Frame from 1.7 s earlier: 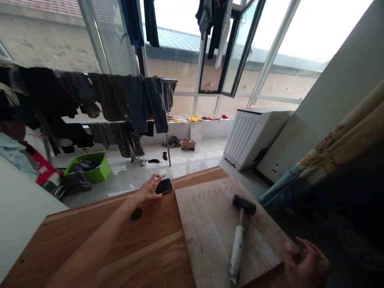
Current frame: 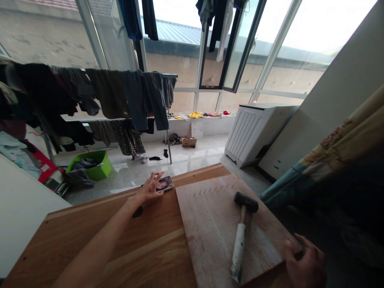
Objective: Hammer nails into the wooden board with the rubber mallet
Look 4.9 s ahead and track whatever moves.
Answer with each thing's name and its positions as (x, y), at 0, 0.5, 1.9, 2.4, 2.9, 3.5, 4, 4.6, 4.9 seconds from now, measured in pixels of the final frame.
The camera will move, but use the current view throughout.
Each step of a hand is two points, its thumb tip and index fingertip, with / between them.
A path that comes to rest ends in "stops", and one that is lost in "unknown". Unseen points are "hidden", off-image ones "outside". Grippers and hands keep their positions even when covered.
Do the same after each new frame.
wooden board: (226, 224) (226, 224) (194, 250) (170, 266) (179, 262) (161, 287) stops
left hand: (162, 192)/(165, 172) (175, 212)/(181, 197) (149, 262)/(150, 249) (136, 241)/(137, 230) (154, 217)/(148, 203) (148, 196)/(147, 189) (152, 199)/(151, 195) (150, 200)/(149, 200) (153, 203)/(152, 199)
right hand: (285, 239)/(292, 235) (284, 237)/(291, 232) (252, 258)/(249, 246) (209, 249)/(204, 232) (191, 232)/(190, 230) (194, 203)/(195, 197) (182, 181)/(183, 173) (180, 188)/(179, 181) (181, 188)/(180, 181)

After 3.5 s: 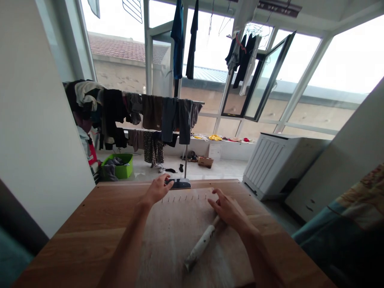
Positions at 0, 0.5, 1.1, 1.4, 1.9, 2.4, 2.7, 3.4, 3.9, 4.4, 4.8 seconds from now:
bunch of small nails: (186, 198) (186, 198) (186, 198) (186, 198) (186, 198) (186, 198) (184, 196) (184, 196) (184, 199) (179, 208) (179, 208)
left hand: (173, 182)/(171, 179) (173, 188)/(172, 186) (171, 190)/(169, 191) (174, 192)/(172, 190) (172, 196)/(175, 194) (177, 196)/(177, 198) (178, 197)/(181, 198) (182, 197)/(180, 200) (182, 198)/(181, 202) (186, 198)/(185, 193) outside/(180, 270)
right hand: (209, 199)/(210, 196) (200, 180)/(201, 175) (197, 187)/(197, 183) (197, 187)/(197, 183) (199, 194)/(193, 186) (194, 196)/(188, 189) (190, 197)/(185, 196) (188, 195)/(184, 196) (186, 197)/(184, 199) (194, 185)/(190, 179) (242, 235)/(239, 227)

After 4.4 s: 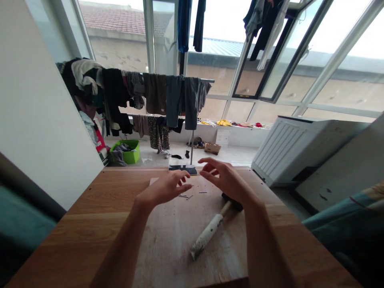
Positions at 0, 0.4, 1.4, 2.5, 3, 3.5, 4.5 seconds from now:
wooden board: (187, 226) (187, 226) (107, 232) (165, 228) (173, 226) stops
rubber mallet with white handle: (219, 218) (219, 218) (219, 218) (219, 218) (203, 228) (218, 211) (214, 204)
left hand: (192, 186)/(191, 180) (174, 286)/(185, 257) (39, 278)/(52, 253) (151, 225)/(152, 206) (191, 204)/(194, 193) (188, 200)/(189, 198) (200, 206)/(204, 202)
right hand: (201, 172)/(197, 165) (253, 225)/(249, 217) (159, 273)/(154, 250) (210, 242)/(206, 227) (198, 226)/(196, 224) (213, 214)/(215, 195) (208, 195)/(205, 194)

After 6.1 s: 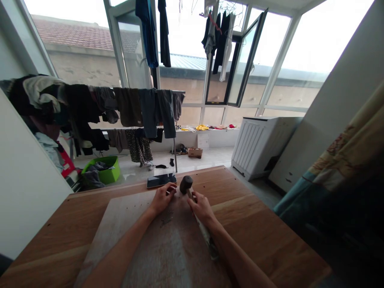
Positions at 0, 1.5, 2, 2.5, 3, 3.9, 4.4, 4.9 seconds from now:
left hand: (176, 191)/(177, 189) (178, 197)/(182, 197) (179, 195)/(182, 194) (179, 195)/(182, 195) (180, 196)/(183, 195) (178, 197)/(180, 197) stops

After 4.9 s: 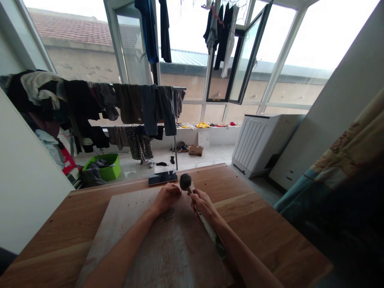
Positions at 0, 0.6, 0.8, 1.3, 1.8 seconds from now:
small metal nail: hidden hidden (171, 213) (171, 193) (173, 195)
left hand: (181, 195)/(181, 196) (167, 212)/(165, 210) (167, 214)/(166, 213) (169, 195)/(171, 197) (170, 196)/(173, 197)

